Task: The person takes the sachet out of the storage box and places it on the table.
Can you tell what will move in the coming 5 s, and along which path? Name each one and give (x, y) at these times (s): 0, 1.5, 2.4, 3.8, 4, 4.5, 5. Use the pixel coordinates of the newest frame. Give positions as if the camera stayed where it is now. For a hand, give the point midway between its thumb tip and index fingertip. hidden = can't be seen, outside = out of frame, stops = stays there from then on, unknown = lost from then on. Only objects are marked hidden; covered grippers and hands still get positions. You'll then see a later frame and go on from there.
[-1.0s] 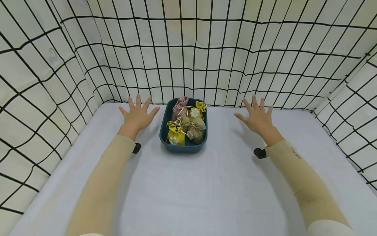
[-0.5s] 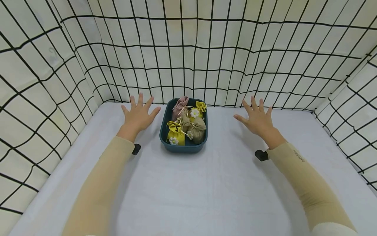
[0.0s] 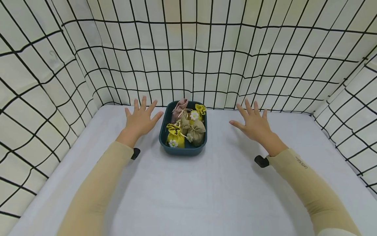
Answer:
right hand: (226, 112) (206, 125) (196, 125) (189, 122) (189, 122) (187, 123) (186, 125)

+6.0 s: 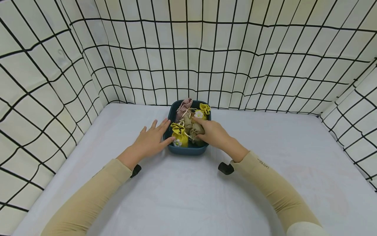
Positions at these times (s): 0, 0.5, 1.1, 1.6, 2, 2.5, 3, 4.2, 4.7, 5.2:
beige drawstring sachet with daisy: (198, 133) (198, 132) (196, 133) (195, 132) (194, 133) (196, 130) (199, 124) (211, 120) (218, 120) (226, 117)
right hand: (186, 127) (189, 127) (190, 135) (187, 132) (186, 132) (188, 129) (193, 119) (205, 116) (213, 116) (221, 114)

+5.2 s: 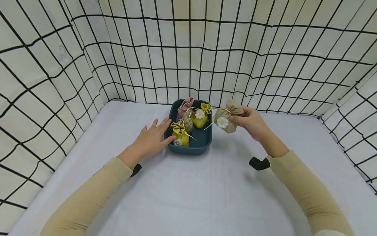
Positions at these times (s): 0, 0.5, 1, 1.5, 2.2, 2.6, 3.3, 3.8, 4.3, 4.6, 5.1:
beige drawstring sachet with daisy: (228, 117) (239, 120) (246, 125) (252, 125) (265, 119) (271, 118) (268, 121) stops
right hand: (222, 114) (233, 116) (239, 122) (245, 121) (261, 115) (266, 115) stops

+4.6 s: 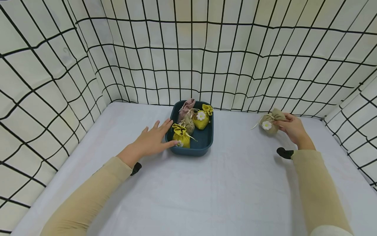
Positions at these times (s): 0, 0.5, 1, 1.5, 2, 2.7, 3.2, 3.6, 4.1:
right hand: (266, 118) (266, 118) (267, 118) (269, 121) (268, 120) (275, 121) (291, 115) (290, 113) (276, 112)

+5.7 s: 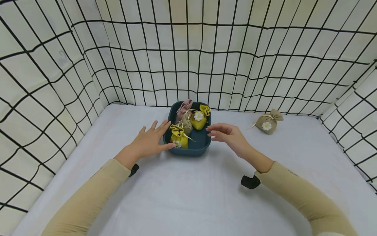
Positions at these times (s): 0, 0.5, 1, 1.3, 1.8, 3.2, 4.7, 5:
yellow drawstring sachet with daisy: (179, 137) (179, 137) (179, 137) (179, 137) (179, 137) (178, 137) (186, 132) (188, 132)
right hand: (203, 130) (188, 133) (180, 133) (178, 134) (175, 136) (173, 138) (182, 130) (184, 130)

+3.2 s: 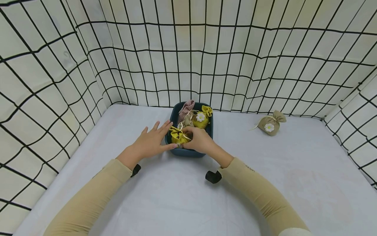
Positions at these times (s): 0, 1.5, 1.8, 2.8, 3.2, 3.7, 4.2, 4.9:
yellow drawstring sachet with daisy: (180, 137) (188, 133) (189, 133) (200, 129) (206, 125) (216, 122) (226, 119) (241, 123)
right hand: (175, 138) (184, 131) (186, 131) (198, 127) (205, 125) (215, 121) (224, 119) (238, 124)

